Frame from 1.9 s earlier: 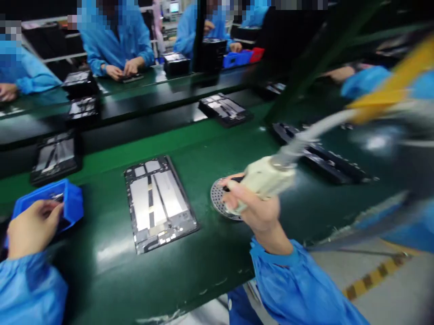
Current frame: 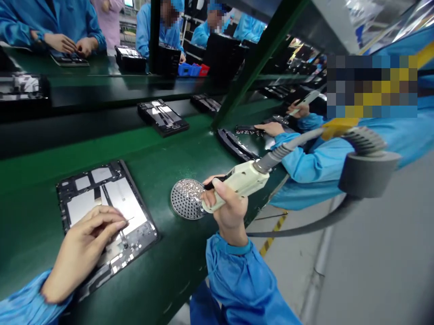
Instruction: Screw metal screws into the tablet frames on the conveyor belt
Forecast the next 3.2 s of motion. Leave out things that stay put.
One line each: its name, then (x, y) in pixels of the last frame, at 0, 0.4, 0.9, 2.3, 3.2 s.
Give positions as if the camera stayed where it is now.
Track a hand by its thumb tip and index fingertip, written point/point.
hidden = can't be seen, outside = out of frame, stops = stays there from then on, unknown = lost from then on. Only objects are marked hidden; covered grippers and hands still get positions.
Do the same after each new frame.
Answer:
cream electric screwdriver: (237, 184) (230, 183) (232, 182) (27, 145) (24, 143)
small thin metal bracket: (128, 220) (127, 220) (128, 220) (77, 183) hidden
left hand: (129, 222)/(126, 226) (131, 221)/(121, 225) (124, 222)/(121, 224) (75, 186)/(75, 189) (73, 185)/(73, 188)
right hand: (212, 179)/(209, 186) (205, 179)/(210, 193) (207, 178)/(206, 184) outside/(8, 152) outside/(5, 151)

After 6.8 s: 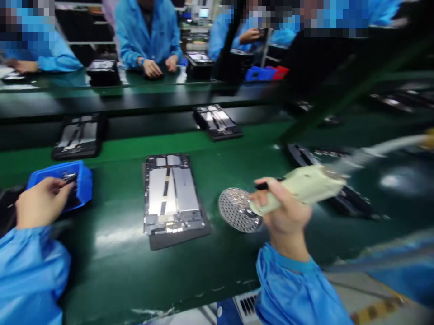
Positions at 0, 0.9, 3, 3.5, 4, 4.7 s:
cream electric screwdriver: (300, 188) (191, 200) (313, 202) (293, 207) (275, 212) (145, 132)
small thin metal bracket: (69, 179) hidden hidden (134, 169) (140, 165) (147, 166)
left hand: (72, 185)/(63, 189) (170, 246)/(165, 226) unknown
right hand: (269, 180)/(261, 185) (164, 200)/(168, 201) (274, 188)/(271, 205) unknown

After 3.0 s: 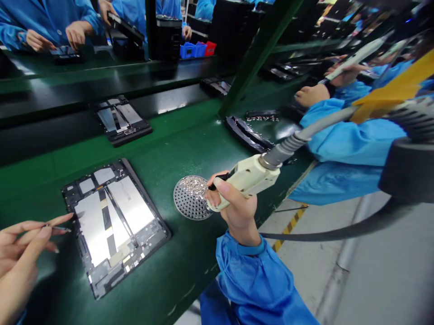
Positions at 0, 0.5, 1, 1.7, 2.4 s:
cream electric screwdriver: (244, 181) (231, 191) (218, 200) (25, 153) (27, 159)
small thin metal bracket: hidden (56, 200) (72, 188) (85, 185) (84, 188)

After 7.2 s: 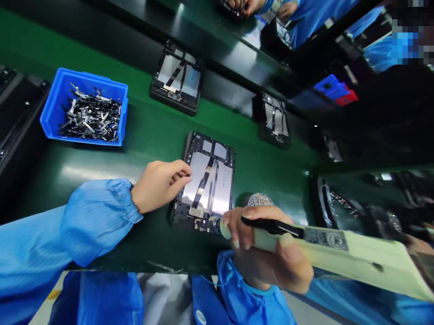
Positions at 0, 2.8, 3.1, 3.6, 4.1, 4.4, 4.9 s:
cream electric screwdriver: (325, 250) (378, 249) (356, 256) (325, 195) (292, 129) (270, 86) (264, 89)
small thin metal bracket: (186, 174) (201, 144) (188, 123) (187, 136) (191, 135) stops
left hand: (189, 179)/(189, 179) (205, 141)/(195, 138) (193, 119)/(186, 122) (187, 138)/(188, 139) (188, 137)/(190, 133) (189, 129)/(191, 134) (189, 133)/(191, 136)
right hand: (285, 239)/(249, 218) (358, 232)/(320, 224) (373, 241)/(334, 229) unknown

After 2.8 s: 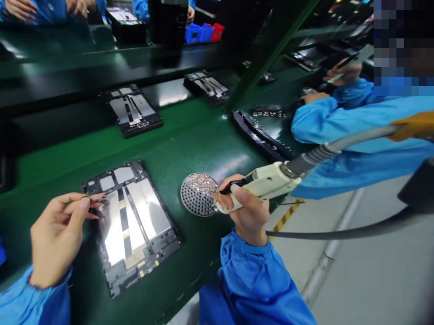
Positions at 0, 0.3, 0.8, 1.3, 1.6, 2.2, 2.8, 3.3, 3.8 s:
cream electric screwdriver: (261, 186) (256, 202) (185, 182) (106, 160) (54, 145) (61, 145) (64, 146) (62, 149) (51, 153)
small thin metal bracket: (97, 200) (85, 182) (101, 188) (107, 182) (105, 181) (107, 181) (108, 181) (105, 182) (104, 181)
left hand: (95, 197)/(88, 199) (82, 178)/(85, 181) (102, 190)/(106, 189) (105, 186)/(107, 180) (98, 181)/(107, 180) (102, 182)/(108, 182) (103, 183)/(106, 184) stops
right hand: (236, 187)/(226, 189) (252, 184)/(236, 185) unknown

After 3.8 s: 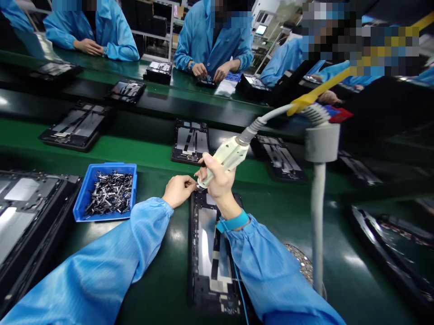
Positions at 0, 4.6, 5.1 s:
cream electric screwdriver: (224, 160) outside outside
right hand: (203, 154)/(204, 166) outside/(415, 308) (301, 312)/(270, 292)

